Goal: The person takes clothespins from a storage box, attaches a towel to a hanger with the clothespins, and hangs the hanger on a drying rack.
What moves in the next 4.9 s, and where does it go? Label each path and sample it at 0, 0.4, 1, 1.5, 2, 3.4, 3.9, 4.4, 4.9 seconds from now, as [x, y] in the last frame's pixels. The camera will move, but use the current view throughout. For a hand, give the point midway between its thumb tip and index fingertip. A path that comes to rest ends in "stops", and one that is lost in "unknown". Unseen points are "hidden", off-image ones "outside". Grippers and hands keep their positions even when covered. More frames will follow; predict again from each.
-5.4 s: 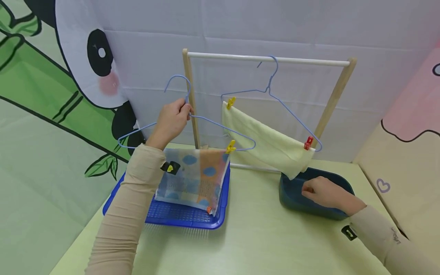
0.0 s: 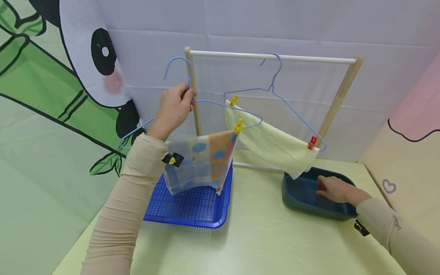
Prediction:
blue wire hanger: [196, 101] [199, 98] [206, 104] [209, 110] [210, 111] [215, 118] [217, 119] stops
polka-dot patterned towel: [201, 162] [205, 159] [207, 161] [209, 163] [209, 164] [211, 170] [211, 171] stops
yellow clothespin: [239, 126] [244, 122] [244, 122] [247, 125] [247, 125] [253, 131] stops
red clothespin: [319, 186] [317, 189] [311, 189] [301, 185] [286, 181] [242, 183] [234, 179] [224, 177] [220, 180]
left hand: [189, 93] [191, 91] [197, 103] [203, 108] [204, 110] [209, 118] [211, 120] [211, 122] [214, 123]
right hand: [309, 191] [306, 191] [300, 190] [291, 185] [276, 185] [237, 186] [226, 181] [218, 180] [214, 182]

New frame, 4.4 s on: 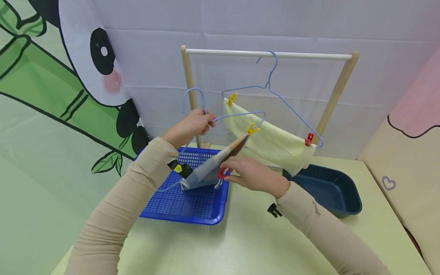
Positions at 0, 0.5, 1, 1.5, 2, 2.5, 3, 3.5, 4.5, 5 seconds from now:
blue wire hanger: [214, 119] [216, 120] [216, 120] [218, 119] [217, 120] [218, 120] [216, 120] [215, 120] [204, 119] [203, 122]
polka-dot patterned towel: [208, 168] [208, 169] [202, 174] [197, 181] [197, 182] [197, 183] [194, 184] [193, 181] [204, 164] [203, 165]
yellow clothespin: [252, 130] [252, 129] [253, 129] [254, 129] [254, 129] [254, 129] [253, 130] [253, 132] [243, 144] [242, 150]
red clothespin: [222, 173] [218, 176] [210, 175] [202, 175] [199, 173] [197, 174] [194, 170] [189, 164] [170, 150] [170, 150]
left hand: [209, 119] [211, 120] [212, 120] [213, 119] [213, 119] [213, 120] [212, 120] [209, 120] [197, 113] [196, 114]
right hand: [216, 176] [212, 178] [206, 177] [198, 175] [197, 171] [193, 173] [190, 173] [187, 171] [229, 167] [252, 153]

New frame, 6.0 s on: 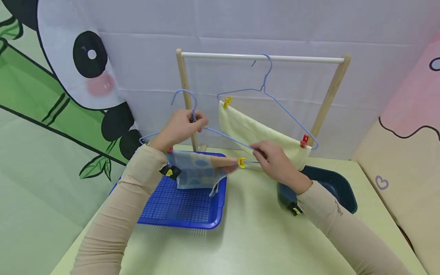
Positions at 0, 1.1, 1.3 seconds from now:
blue wire hanger: [205, 128] [216, 115] [221, 111]
polka-dot patterned towel: [201, 169] [212, 167] [215, 166]
yellow clothespin: [241, 163] [260, 157] [265, 155]
left hand: [201, 123] [199, 115] [199, 113]
right hand: [245, 150] [266, 147] [270, 146]

